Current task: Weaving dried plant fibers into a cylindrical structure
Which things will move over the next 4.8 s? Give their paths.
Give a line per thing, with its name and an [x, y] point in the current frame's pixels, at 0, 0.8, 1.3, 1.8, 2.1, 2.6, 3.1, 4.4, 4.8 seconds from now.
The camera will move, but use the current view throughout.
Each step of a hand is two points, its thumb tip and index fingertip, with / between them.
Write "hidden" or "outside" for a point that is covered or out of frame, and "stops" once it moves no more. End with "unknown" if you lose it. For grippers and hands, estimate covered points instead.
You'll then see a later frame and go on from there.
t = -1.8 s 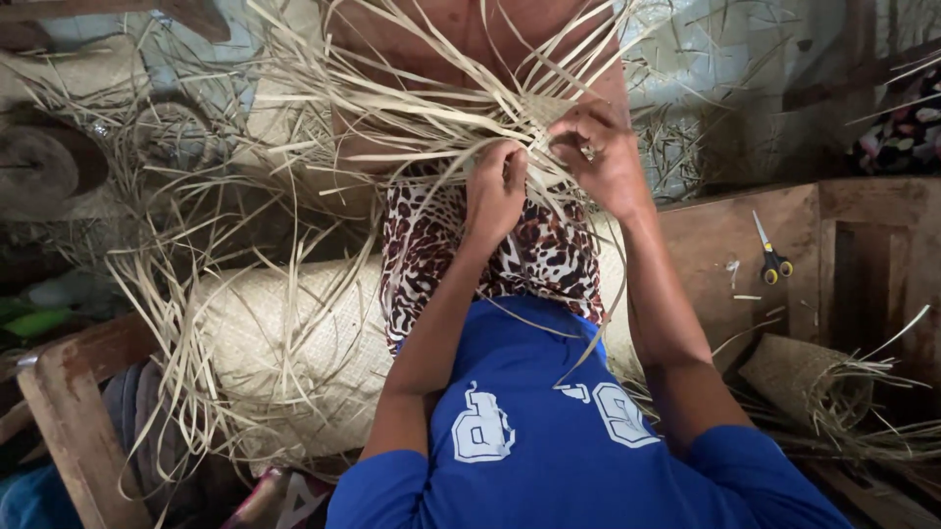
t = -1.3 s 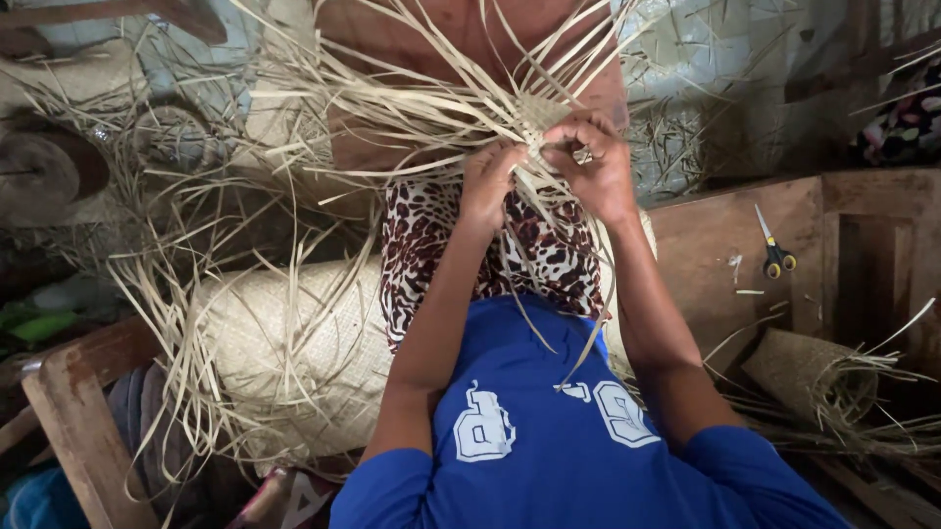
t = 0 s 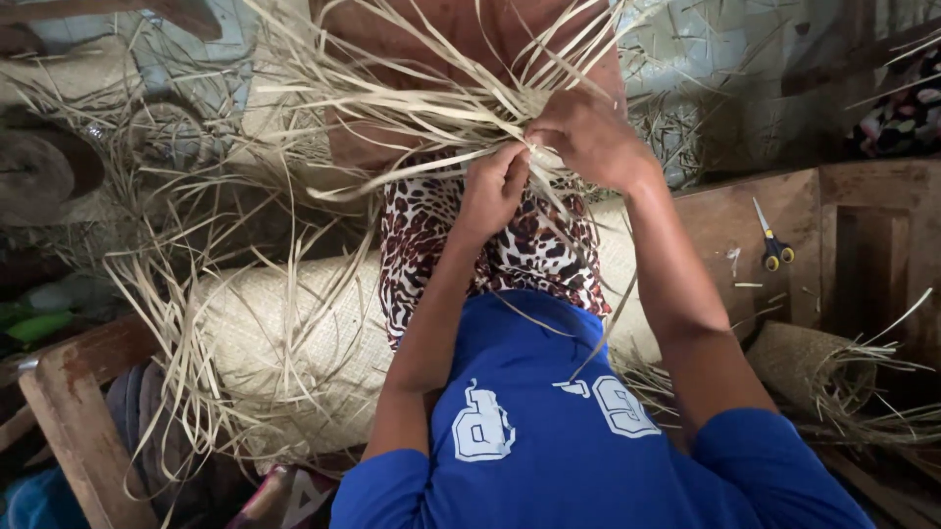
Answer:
small half-woven fiber cylinder with long loose strands: [535, 125] [548, 125] [552, 118] [541, 106] [526, 107] [525, 107] [530, 119] stops
left hand: [528, 158]/[533, 155] [532, 160]/[537, 151] [525, 153]/[531, 144] [517, 145]/[527, 134] [488, 140]/[502, 132] [500, 130]/[510, 120] [519, 134]/[525, 141] [515, 134]/[524, 128] [517, 133]/[522, 134]
right hand: [532, 138]/[528, 143] [555, 119]/[550, 129] [559, 167]/[558, 163] [540, 152]/[545, 146] [528, 156]/[532, 151] [536, 148]/[535, 149] [530, 117]/[529, 116] [518, 131]/[520, 121] [573, 138]/[572, 143]

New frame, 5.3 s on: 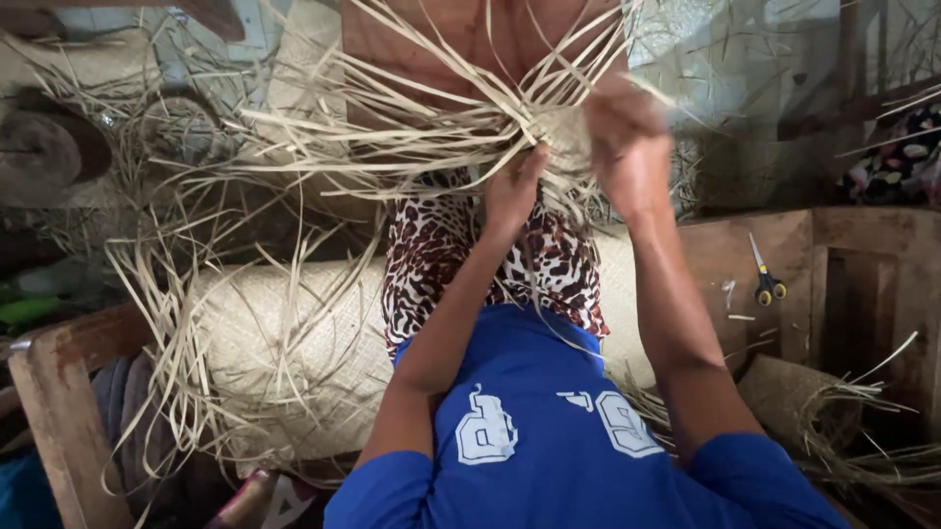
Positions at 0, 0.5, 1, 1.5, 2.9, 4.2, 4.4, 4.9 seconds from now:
small half-woven fiber cylinder with long loose strands: [557, 140] [561, 149] [566, 148] [561, 140] [571, 151] [564, 154] [566, 164] [574, 174]
left hand: [542, 148]/[543, 155] [549, 152]/[548, 156] [549, 151]/[540, 149] [549, 158]/[536, 144] [550, 181]/[554, 188] [561, 180]/[565, 173] [557, 177]/[557, 188] [566, 186]/[552, 212]
right hand: [618, 115]/[592, 120] [506, 119]/[471, 80] [555, 134]/[547, 141] [546, 180]/[544, 172] [566, 198]/[578, 178] [554, 132]/[545, 144] [539, 147]/[527, 147] [550, 151]/[537, 159]

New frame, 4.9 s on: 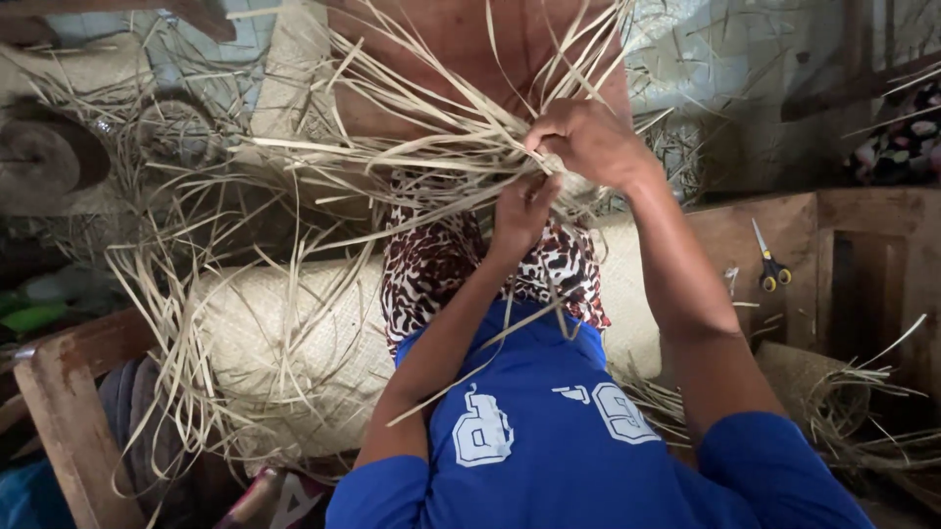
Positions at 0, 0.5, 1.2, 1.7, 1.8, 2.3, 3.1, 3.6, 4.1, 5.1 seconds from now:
small half-woven fiber cylinder with long loose strands: [565, 166] [562, 165] [562, 161] [562, 164] [562, 164] [564, 164] [569, 157] [567, 153] [562, 148] [549, 94]
left hand: [557, 178]/[544, 205] [555, 181]/[543, 173] [552, 168]/[531, 156] [551, 167]/[513, 147] [553, 167]/[530, 155] [551, 166]/[537, 165] [565, 161]/[556, 151] [542, 159]/[550, 164] [532, 157]/[541, 159] [533, 90]/[531, 73]
right hand: [539, 143]/[526, 152] [555, 144]/[548, 162] [550, 144]/[532, 152] [550, 139]/[538, 154] [557, 137]/[549, 161] [555, 136]/[543, 153] [556, 132]/[545, 139] [542, 130]/[546, 132] [562, 139]/[558, 155] [533, 141]/[594, 54]

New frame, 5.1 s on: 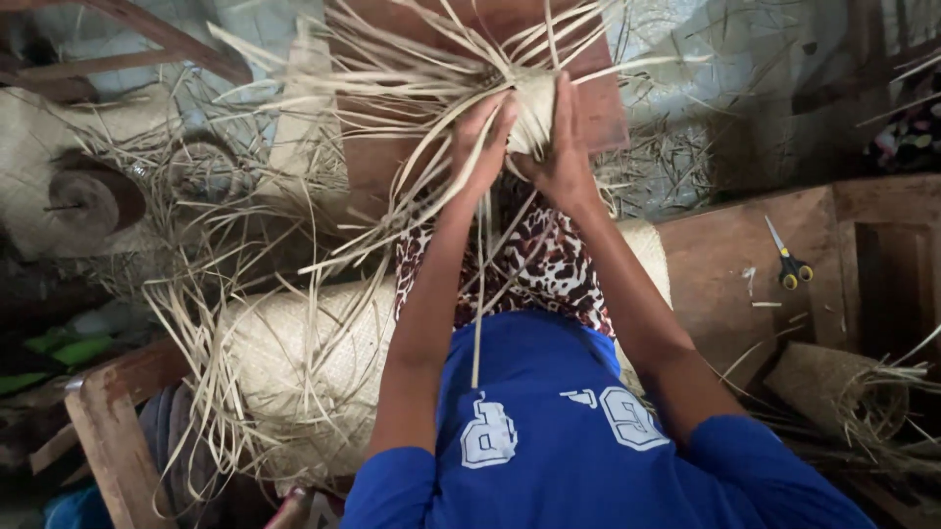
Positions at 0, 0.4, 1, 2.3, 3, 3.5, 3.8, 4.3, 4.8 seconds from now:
small half-woven fiber cylinder with long loose strands: [531, 112] [521, 110] [514, 119] [524, 119] [528, 121] [540, 131] [542, 137] stops
left hand: [513, 109]/[512, 93] [355, 197]/[350, 183] [345, 173]/[379, 154] [488, 135]/[496, 132] [492, 139]/[494, 130] [509, 136]/[509, 129] [502, 135]/[511, 134] [510, 145]/[519, 149] [525, 160]/[527, 163]
right hand: [522, 156]/[569, 71] [541, 160]/[555, 81] [539, 175]/[551, 96] [580, 211]/[585, 139] [536, 142]/[542, 111] [549, 166]/[558, 134] [548, 174]/[561, 142] stops

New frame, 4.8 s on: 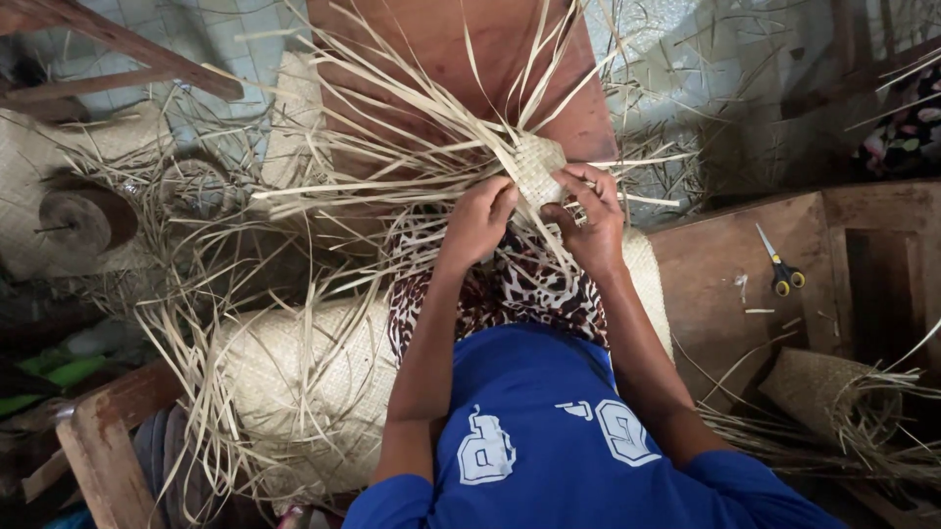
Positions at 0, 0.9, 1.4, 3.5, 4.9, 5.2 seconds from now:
small half-woven fiber cylinder with long loose strands: [535, 172] [533, 176] [531, 153] [460, 109] [512, 145] [514, 138]
left hand: [515, 189]/[518, 190] [506, 191]/[511, 177] [485, 175]/[489, 138] [352, 75]/[381, 49] [59, 186]/outside [50, 298]/[76, 287]
right hand: [542, 205]/[556, 172] [539, 174]/[528, 164] [543, 213]/[543, 128] [536, 180]/[534, 187] [519, 159]/[538, 109] [523, 140]/[538, 108]

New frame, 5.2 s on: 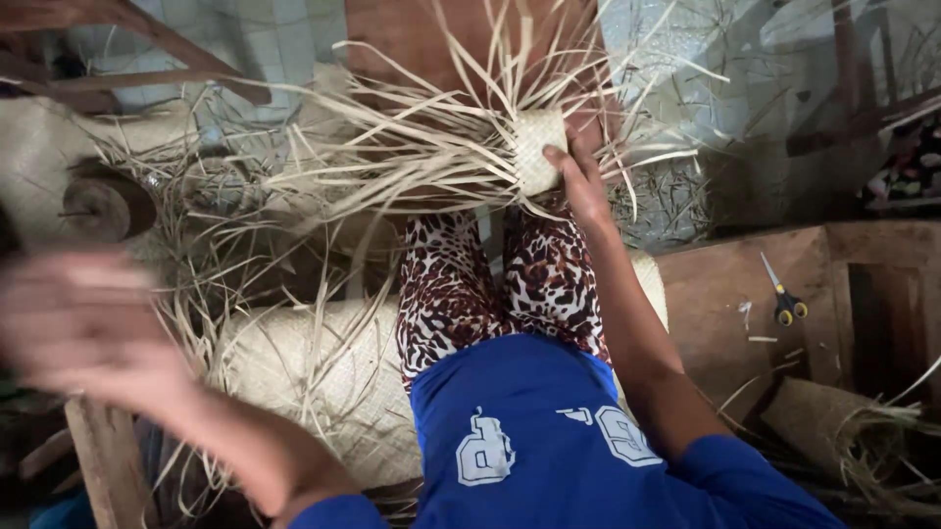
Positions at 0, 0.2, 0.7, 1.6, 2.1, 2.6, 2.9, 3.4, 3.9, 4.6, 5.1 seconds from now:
small half-woven fiber cylinder with long loose strands: [537, 150] [533, 142] [529, 147] [528, 141] [531, 145] [529, 146] [523, 148] [518, 150] [520, 150] [539, 170] [527, 173]
left hand: [101, 267]/[123, 260] [470, 225]/[472, 206] [478, 141]/[470, 153] [549, 267]/[555, 258] [505, 173]/[505, 165] [513, 170]/[515, 158] [505, 171]/[506, 160] [506, 178]/[510, 179] [498, 173]/[503, 177] [529, 189]/[523, 199] [518, 184]/[517, 194]
right hand: [547, 152]/[561, 123] [542, 138]/[559, 124] [542, 153]/[554, 139] [538, 146]/[556, 108] [547, 153]/[557, 115] [540, 154]/[551, 120] [533, 159]/[544, 126] [518, 187]/[518, 182] [525, 183]/[518, 186] [522, 93]/[512, 110] [515, 164]/[507, 162]

